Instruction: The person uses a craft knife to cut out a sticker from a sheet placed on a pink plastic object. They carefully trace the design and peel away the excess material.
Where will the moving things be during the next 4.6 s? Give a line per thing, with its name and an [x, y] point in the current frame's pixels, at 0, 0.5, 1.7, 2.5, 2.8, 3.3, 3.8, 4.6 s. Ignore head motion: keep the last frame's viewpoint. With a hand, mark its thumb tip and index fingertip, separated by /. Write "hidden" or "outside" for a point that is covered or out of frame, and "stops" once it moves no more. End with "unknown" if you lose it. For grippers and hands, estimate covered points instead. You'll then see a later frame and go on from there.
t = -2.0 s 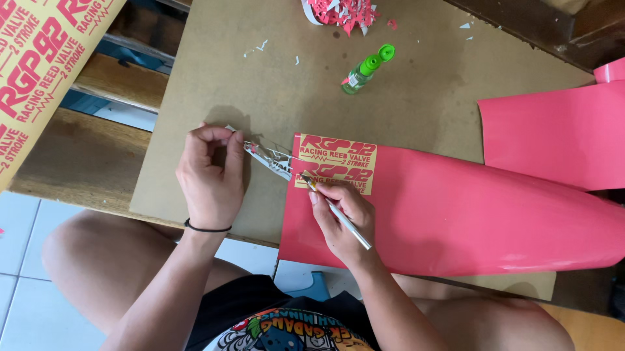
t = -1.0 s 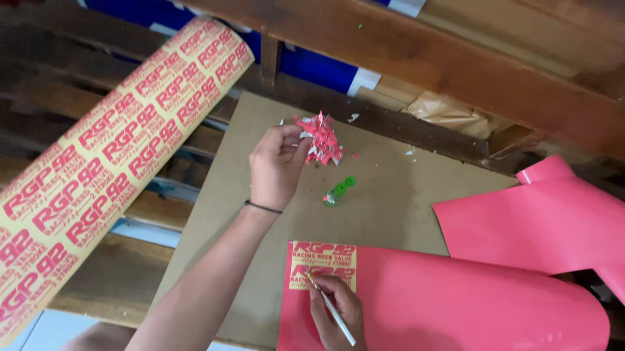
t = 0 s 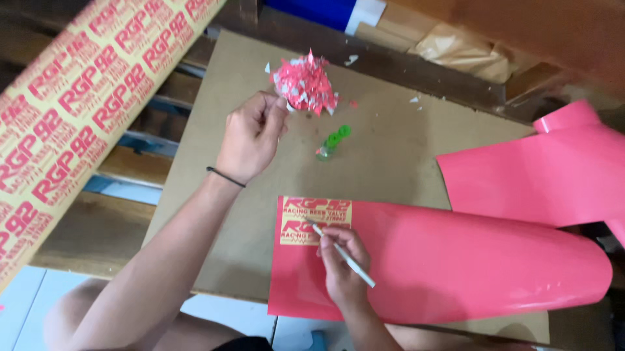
silver craft knife: [341, 252] [342, 266] [329, 278] stops
left hand: [281, 102]/[280, 122] [288, 252]/[285, 236] [289, 251]/[288, 244] stops
right hand: [323, 240]/[323, 233] [317, 253]/[321, 246] [312, 260]/[314, 257] stops

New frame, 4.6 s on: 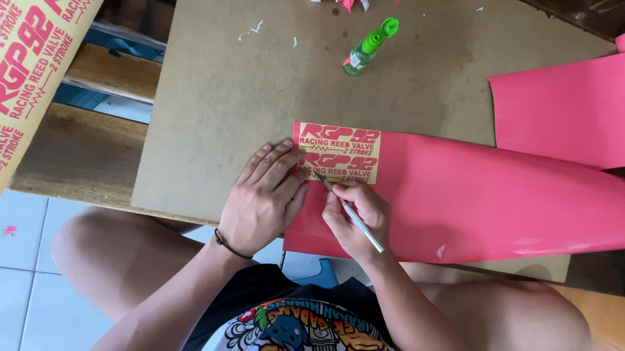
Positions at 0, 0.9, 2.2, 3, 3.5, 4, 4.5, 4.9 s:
silver craft knife: [352, 213] [449, 202] [451, 204] [453, 208] [422, 189] stops
small green flip-cap bottle: [363, 54] [363, 54] [364, 34] [338, 114] [369, 65] [370, 76] stops
left hand: [308, 181]/[306, 173] [326, 200]/[322, 167] [376, 50]/[367, 24] [330, 111]/[305, 88] [374, 81]/[377, 56] [361, 233]/[329, 179] [393, 231]/[373, 184] [392, 220]/[379, 177]
right hand: [332, 194]/[334, 191] [434, 179]/[432, 170] [442, 188]/[438, 177] [438, 188]/[437, 180] [408, 178]/[416, 159] [407, 179]/[415, 163] [405, 175]/[413, 163] [410, 175]/[415, 162]

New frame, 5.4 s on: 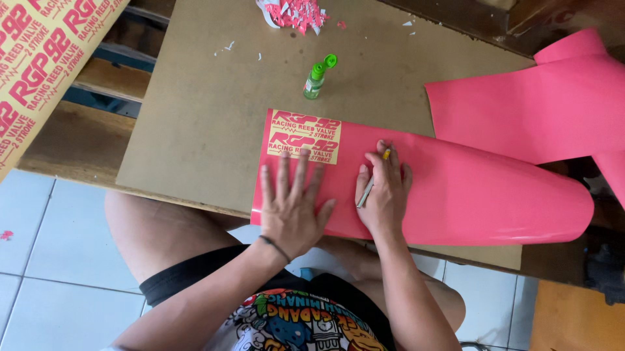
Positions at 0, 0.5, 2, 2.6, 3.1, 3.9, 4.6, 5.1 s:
small green flip-cap bottle: [315, 80] [315, 80] [315, 80] [315, 80] [322, 70] [313, 52] [316, 68] [316, 68]
left hand: [337, 203]/[322, 165] [319, 199]/[293, 155] [345, 214]/[337, 176] [304, 183]/[279, 148] [329, 80]/[327, 60] [320, 67]/[314, 41] [313, 201]/[299, 172] [306, 202]/[273, 157]

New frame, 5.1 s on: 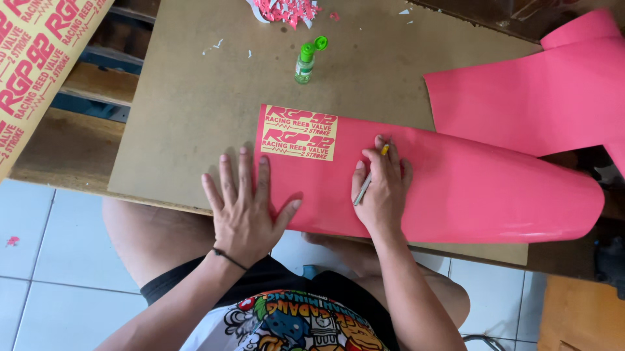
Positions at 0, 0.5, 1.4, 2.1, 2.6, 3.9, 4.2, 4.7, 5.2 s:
left hand: [301, 202]/[266, 157] [350, 204]/[347, 168] [304, 193]/[278, 153] [330, 195]/[320, 160] [300, 203]/[271, 162] [350, 203]/[334, 161] [313, 189]/[291, 150] [351, 205]/[338, 167] [344, 207]/[337, 171]

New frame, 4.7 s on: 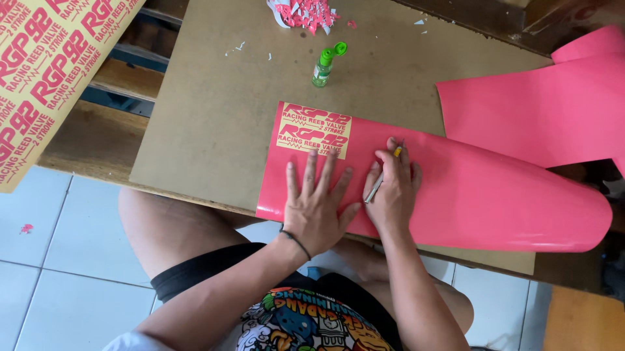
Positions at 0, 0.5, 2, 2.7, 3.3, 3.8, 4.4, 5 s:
silver craft knife: [382, 176] [381, 176] [381, 213] [376, 216] [368, 214] [367, 213] [368, 211] [381, 212]
left hand: [363, 206]/[350, 169] [355, 208]/[349, 172] [349, 205]/[345, 162] [340, 210]/[342, 177] [330, 205]/[334, 184] [328, 196]/[328, 181] [334, 190]/[332, 177] [329, 173]/[328, 173]
right hand: [377, 165]/[377, 154] [377, 164]/[375, 154] [366, 194]/[369, 178] [359, 197]/[360, 193] [352, 197]/[352, 193] [350, 196]/[351, 191] [351, 194]/[350, 190] [366, 193]/[368, 184]

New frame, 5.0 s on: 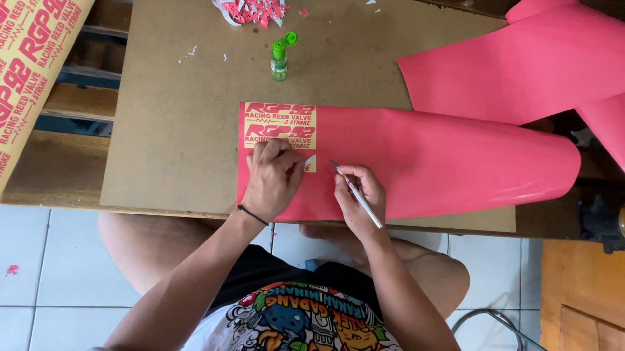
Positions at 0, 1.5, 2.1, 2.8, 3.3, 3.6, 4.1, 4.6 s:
silver craft knife: [357, 195] [331, 194] [334, 194] [322, 197] [324, 199] [318, 198] [324, 199] [329, 202]
peeled strip of excess vinyl: [308, 163] [293, 161] [293, 161] [292, 161] [288, 160] [286, 159] stops
left hand: [301, 166]/[301, 166] [281, 163]/[279, 165] [280, 162]/[278, 164] [280, 163]/[278, 164] [275, 161]/[275, 164] [272, 159]/[271, 162] stops
right hand: [340, 180]/[340, 170] [320, 179]/[322, 174] [320, 176]/[322, 174] [302, 184]/[303, 178] [304, 186]/[305, 181] [299, 187]/[299, 183] [304, 187]/[305, 180] [310, 188]/[310, 181]

